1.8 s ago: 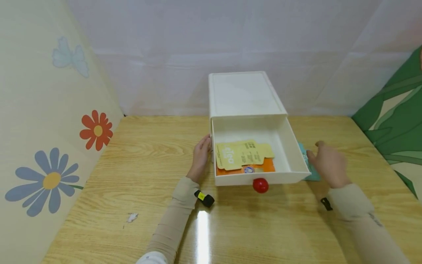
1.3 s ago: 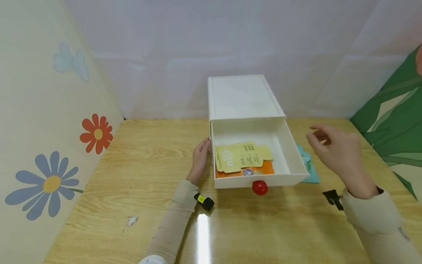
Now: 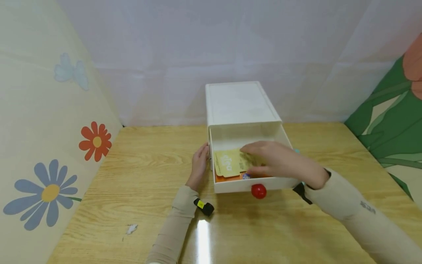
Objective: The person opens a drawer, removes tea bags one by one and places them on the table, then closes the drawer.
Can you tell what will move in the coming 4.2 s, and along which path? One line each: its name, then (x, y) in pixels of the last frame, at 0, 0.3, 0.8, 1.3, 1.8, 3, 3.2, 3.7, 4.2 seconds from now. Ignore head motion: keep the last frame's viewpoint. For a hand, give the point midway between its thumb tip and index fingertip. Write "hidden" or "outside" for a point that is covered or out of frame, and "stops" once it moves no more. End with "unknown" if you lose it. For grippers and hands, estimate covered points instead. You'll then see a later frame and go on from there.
yellow tea packet: (241, 161) (241, 162) (242, 164) (242, 161) (244, 155) (252, 143) (256, 139) (277, 126) (296, 118)
right hand: (253, 161) (252, 163) (252, 165) (252, 162) (255, 156) (267, 151) (274, 150) (291, 135) (311, 130)

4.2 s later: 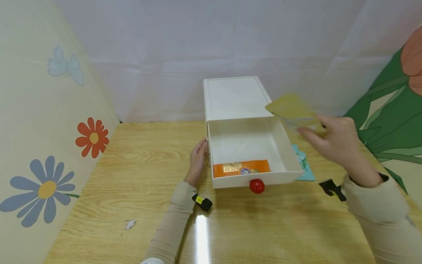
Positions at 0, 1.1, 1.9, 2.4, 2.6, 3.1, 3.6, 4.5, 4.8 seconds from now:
yellow tea packet: (295, 114) (319, 129) (316, 146) (313, 153) (312, 155) (313, 159) (313, 162) (313, 158) (313, 158)
right hand: (310, 125) (333, 141) (329, 151) (324, 155) (324, 157) (330, 158) (329, 155) (320, 141) (319, 136)

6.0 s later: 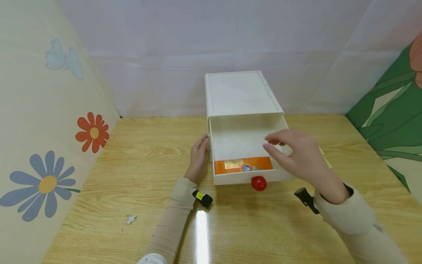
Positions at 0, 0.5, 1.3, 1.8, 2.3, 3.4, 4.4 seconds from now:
orange tea packet: (243, 165) (243, 165) (243, 165) (244, 165) (246, 163) (265, 134) (323, 125)
right hand: (273, 144) (264, 150) (260, 159) (258, 162) (261, 162) (283, 135) (343, 129)

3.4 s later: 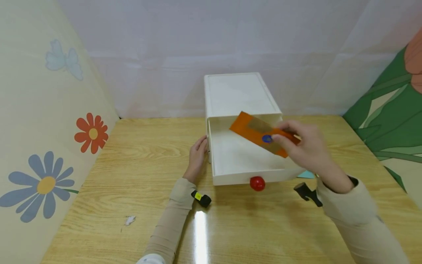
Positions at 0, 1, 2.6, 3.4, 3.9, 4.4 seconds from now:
orange tea packet: (264, 135) (323, 125) (328, 155) (333, 159) stops
right hand: (281, 135) (341, 129) (343, 155) (347, 159) (334, 149) (320, 146)

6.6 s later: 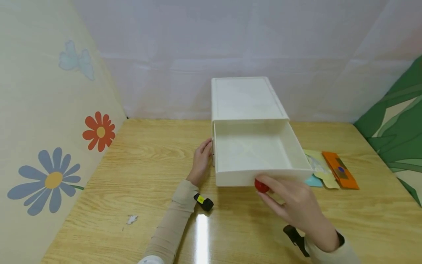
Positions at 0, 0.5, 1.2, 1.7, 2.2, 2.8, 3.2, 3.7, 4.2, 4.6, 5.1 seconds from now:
white drawer with red knob: (258, 153) (256, 150) (255, 146) (254, 143) (254, 141) (254, 139) (254, 137) (253, 134) (252, 132) (251, 130) (250, 129)
right hand: (268, 187) (267, 182) (266, 175) (264, 170) (264, 169) (262, 165) (262, 163) (261, 158) (260, 154) (259, 152) (259, 149)

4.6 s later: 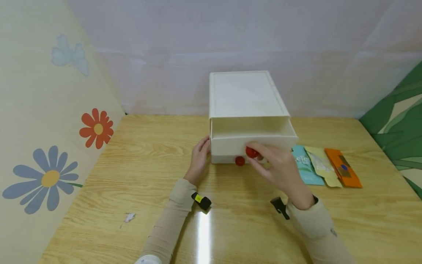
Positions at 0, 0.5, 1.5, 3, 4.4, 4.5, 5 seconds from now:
right hand: (257, 152) (257, 149) (255, 141) (254, 135) (253, 132) (255, 134) (249, 151)

